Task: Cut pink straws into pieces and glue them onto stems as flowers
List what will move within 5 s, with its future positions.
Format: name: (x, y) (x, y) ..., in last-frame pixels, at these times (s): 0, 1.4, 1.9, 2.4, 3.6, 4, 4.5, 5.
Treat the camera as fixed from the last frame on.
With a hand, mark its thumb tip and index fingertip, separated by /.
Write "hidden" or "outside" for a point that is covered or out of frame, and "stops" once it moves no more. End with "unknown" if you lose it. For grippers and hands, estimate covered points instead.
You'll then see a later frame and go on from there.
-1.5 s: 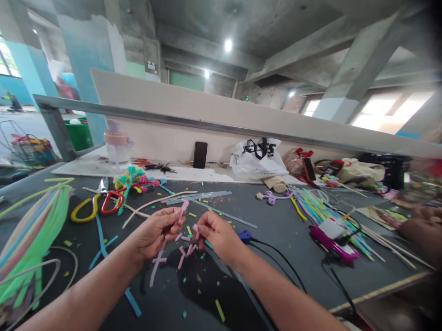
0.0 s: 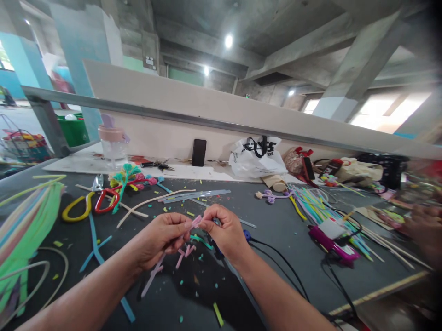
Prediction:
long pink flower stem: (168, 252) (169, 253) (168, 254) (168, 252) (168, 250) (169, 251) (168, 248) (167, 243)
left hand: (230, 220)/(224, 235) (236, 227)/(234, 230) (234, 225)/(230, 232) (230, 222)/(227, 230) (232, 224)/(231, 229) (232, 226)/(230, 232) (234, 225)/(230, 227) (230, 219)/(225, 226)
right hand: (233, 219)/(242, 224) (236, 218)/(240, 222) (235, 216)/(238, 221) (234, 218)/(232, 216) (232, 223)/(233, 222) (232, 225)/(234, 225) (233, 224)/(236, 225) (242, 214)/(238, 213)

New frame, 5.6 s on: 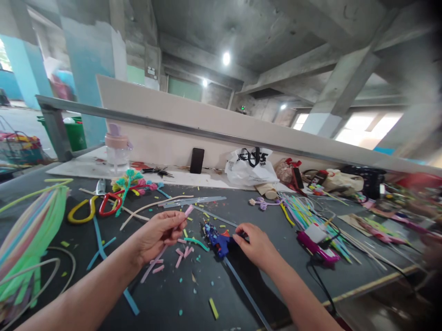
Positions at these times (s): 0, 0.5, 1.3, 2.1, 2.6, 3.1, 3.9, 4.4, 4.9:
long pink flower stem: (166, 244) (172, 243) (177, 244) (177, 246) (177, 247) (176, 247) (162, 230) (155, 233) (150, 235)
blue hot glue gun: (220, 241) (221, 241) (229, 252) (223, 254) (223, 254) (222, 254) (230, 234) (220, 243) (222, 239)
left hand: (221, 215)/(218, 221) (221, 216)/(218, 222) (229, 219)/(224, 226) (232, 220)/(226, 228) (232, 221)/(226, 228) (231, 221)/(225, 229) (209, 207)/(209, 208) (210, 210)/(209, 212) (209, 209)/(207, 213)
right hand: (274, 234)/(274, 235) (279, 250)/(264, 233) (257, 263)/(257, 254) (257, 261)/(256, 258) (255, 262)/(255, 260) (254, 262)/(255, 258) (270, 246)/(262, 231) (272, 246)/(261, 228) (209, 238)/(209, 237)

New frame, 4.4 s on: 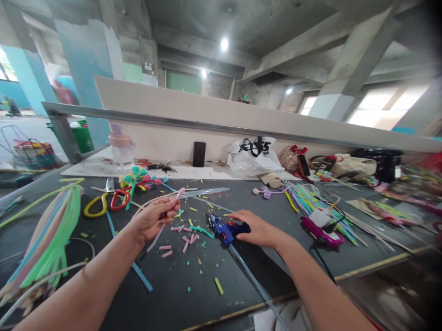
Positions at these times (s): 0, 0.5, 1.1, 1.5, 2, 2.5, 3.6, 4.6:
long pink flower stem: (165, 222) (161, 225) (164, 224) (167, 227) (188, 232) (203, 230) stops
left hand: (213, 201)/(213, 203) (213, 200)/(211, 204) (213, 199)/(212, 204) (217, 202)/(215, 208) (237, 215)/(231, 221) (244, 226)/(238, 229) (243, 230)/(240, 237) (248, 226)/(238, 235)
right hand: (276, 233)/(264, 217) (216, 227)/(216, 227) (223, 226)/(221, 228) (223, 231)/(221, 229) (245, 228)/(250, 236) (258, 228)/(256, 234) (255, 229)/(249, 231) (251, 229)/(251, 219)

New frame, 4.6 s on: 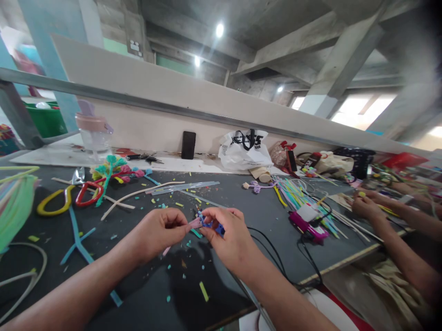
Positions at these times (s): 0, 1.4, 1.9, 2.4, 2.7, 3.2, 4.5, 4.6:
long pink flower stem: (178, 230) (177, 230) (176, 230) (163, 247) (166, 249) (169, 256) (131, 233) (132, 233)
left hand: (234, 224)/(221, 234) (234, 227)/(226, 224) (231, 229)/(224, 234) (227, 216)/(220, 223) (227, 221)/(219, 232) (231, 232)/(226, 241) (201, 197)/(200, 204) (200, 196)/(201, 203)
right hand: (237, 228)/(237, 216) (237, 224)/(237, 226) (235, 225)/(235, 227) (245, 220)/(241, 208) (245, 223)/(240, 209) (238, 234)/(232, 222) (215, 233)/(209, 235) (215, 230)/(208, 231)

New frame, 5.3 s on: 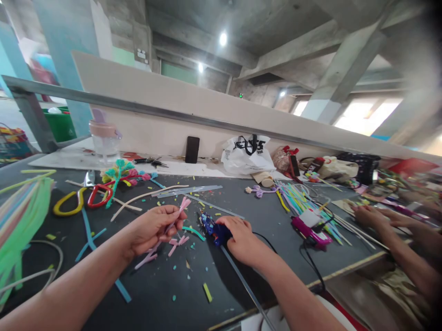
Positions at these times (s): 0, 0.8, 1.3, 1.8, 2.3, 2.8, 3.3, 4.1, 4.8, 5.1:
long pink flower stem: (164, 234) (171, 235) (174, 234) (172, 237) (171, 241) (172, 240) (172, 240) (191, 250) (187, 242) (180, 247)
blue hot glue gun: (216, 231) (232, 218) (221, 220) (220, 233) (213, 240) (226, 230) (227, 229) (237, 231) (241, 226) (230, 225)
left hand: (219, 212)/(220, 217) (224, 213)/(224, 207) (225, 207)/(225, 219) (228, 215)/(222, 221) (234, 218)/(225, 224) (224, 221)/(227, 221) (228, 208)/(227, 226) (241, 241)/(241, 257) (236, 230)/(237, 244) (231, 230)/(230, 234)
right hand: (274, 242)/(253, 225) (271, 228)/(267, 212) (262, 228)/(257, 215) (259, 235)/(254, 224) (253, 242)/(248, 230) (262, 232)/(258, 221) (262, 232)/(259, 220) (252, 240)/(256, 229) (260, 234)/(264, 223) (264, 234)/(263, 223)

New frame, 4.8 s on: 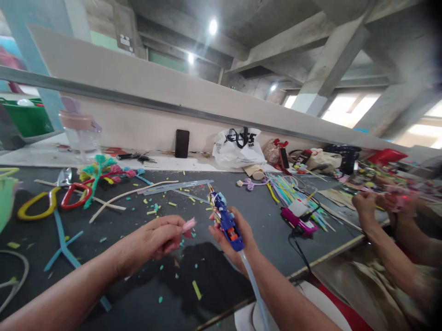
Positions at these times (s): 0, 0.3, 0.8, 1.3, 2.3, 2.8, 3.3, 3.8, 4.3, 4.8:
long pink flower stem: (166, 244) (158, 249) (151, 243) (152, 243) (151, 244) (149, 244) (136, 234) (134, 230) (150, 234) (176, 246)
blue hot glue gun: (227, 222) (217, 221) (215, 224) (209, 246) (208, 244) (210, 244) (210, 230) (208, 225) stops
short pink piece: hidden hidden hidden hidden hidden hidden hidden hidden (184, 239) (212, 217)
left hand: (222, 227)/(223, 240) (217, 227)/(216, 230) (212, 211)/(204, 219) (213, 211)/(206, 219) (214, 212)/(207, 222) (210, 210)/(202, 220) (196, 199)/(189, 206) (195, 196)/(189, 203) (212, 201)/(205, 208) (226, 212)/(219, 222)
right hand: (249, 228)/(252, 217) (253, 227)/(252, 216) (255, 229)/(251, 222) (244, 247)/(240, 239) (246, 238)/(247, 241) (247, 233)/(246, 235) (265, 231)/(250, 222) (198, 247)/(193, 248) (225, 238)/(222, 237) (247, 216)/(251, 216)

